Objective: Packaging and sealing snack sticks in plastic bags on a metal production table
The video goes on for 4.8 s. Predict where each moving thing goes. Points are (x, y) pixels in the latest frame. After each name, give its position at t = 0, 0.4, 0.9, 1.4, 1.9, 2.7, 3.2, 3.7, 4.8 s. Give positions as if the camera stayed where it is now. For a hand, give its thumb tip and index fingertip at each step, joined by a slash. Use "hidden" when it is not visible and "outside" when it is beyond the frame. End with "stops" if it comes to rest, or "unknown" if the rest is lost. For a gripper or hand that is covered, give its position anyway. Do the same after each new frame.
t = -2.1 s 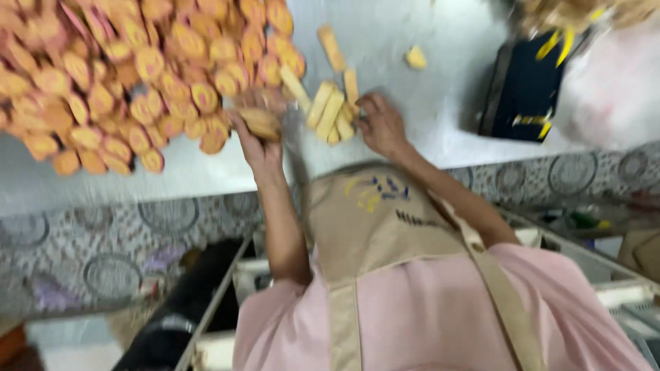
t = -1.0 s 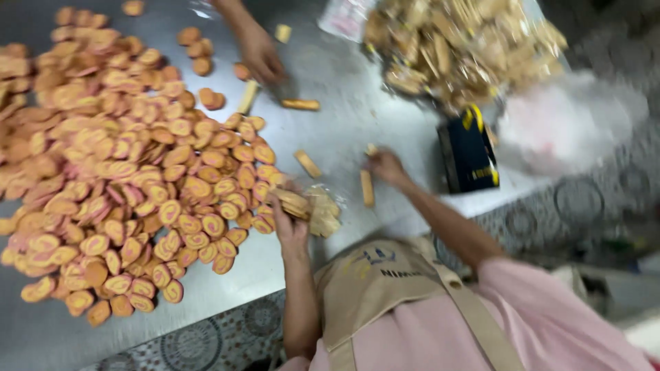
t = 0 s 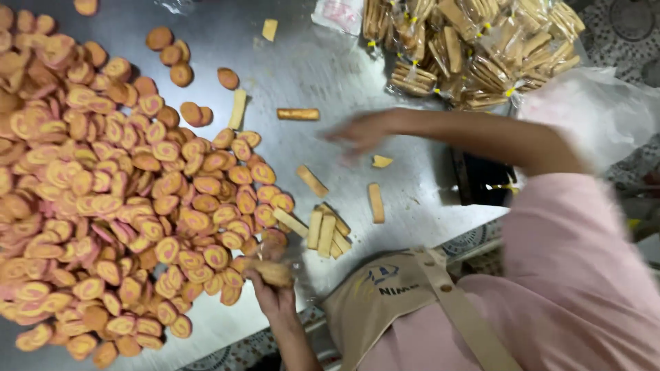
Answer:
clear plastic bag of snack sticks: (271, 272) (274, 255) (335, 261) (301, 225) (310, 217) (341, 225) (350, 224) (335, 226) (387, 270)
flat golden snack stick: (376, 203) (376, 203) (382, 208) (377, 194) (407, 237) (368, 218) (350, 202) hidden hidden
left hand: (246, 273)/(255, 255) (250, 254)/(259, 230) (313, 251)/(324, 237) (278, 217)/(280, 203) (283, 216)/(289, 201) (332, 210)/(332, 196) (339, 214)/(341, 197) (321, 209)/(326, 193) (410, 252)/(402, 253)
right hand: (344, 160)/(320, 137) (529, 69)/(553, 48) (394, 204)/(377, 200) (400, 213)/(394, 204) (420, 261)/(421, 246) (389, 244)/(392, 228) (383, 237)/(393, 228) (363, 258)/(386, 208) (386, 224)/(413, 227)

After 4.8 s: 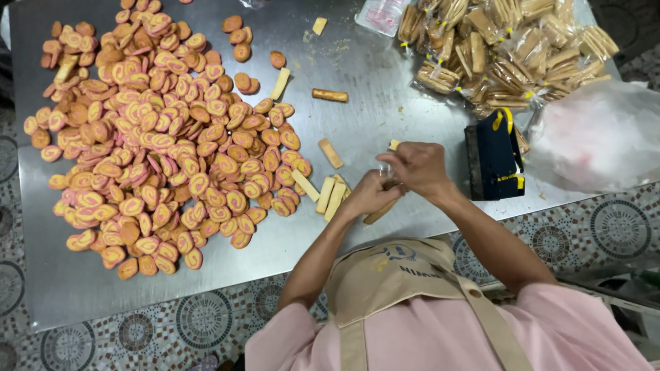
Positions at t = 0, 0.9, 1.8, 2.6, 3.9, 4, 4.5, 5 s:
clear plastic bag of snack sticks: (378, 207) (383, 196) (400, 211) (423, 218) (406, 233) (406, 233) (438, 241) (440, 198)
left hand: (402, 196)/(396, 198) (427, 205)/(424, 195) (423, 187)/(427, 186) (439, 229)/(429, 217) (421, 217)/(420, 218) (423, 217)/(422, 215) (467, 235)/(464, 232) (484, 210)/(484, 202)
right hand: (382, 158)/(406, 167) (427, 198)/(434, 204) (422, 193)/(426, 184) (437, 216)/(444, 225) (491, 153)/(503, 151) (481, 168)/(495, 148) (470, 233)/(471, 231) (493, 214)/(491, 215)

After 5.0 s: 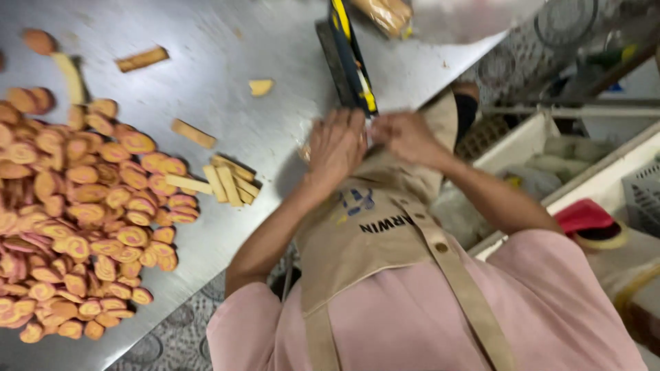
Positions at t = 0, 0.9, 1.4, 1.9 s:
clear plastic bag of snack sticks: (312, 151) (331, 137) (337, 144) (314, 158)
left hand: (364, 144)/(360, 134) (356, 127)/(356, 118) (345, 149)/(330, 113) (324, 163)/(309, 126)
right hand: (376, 141)/(376, 143) (391, 114)/(384, 114) (335, 131)/(340, 133) (316, 159)/(333, 154)

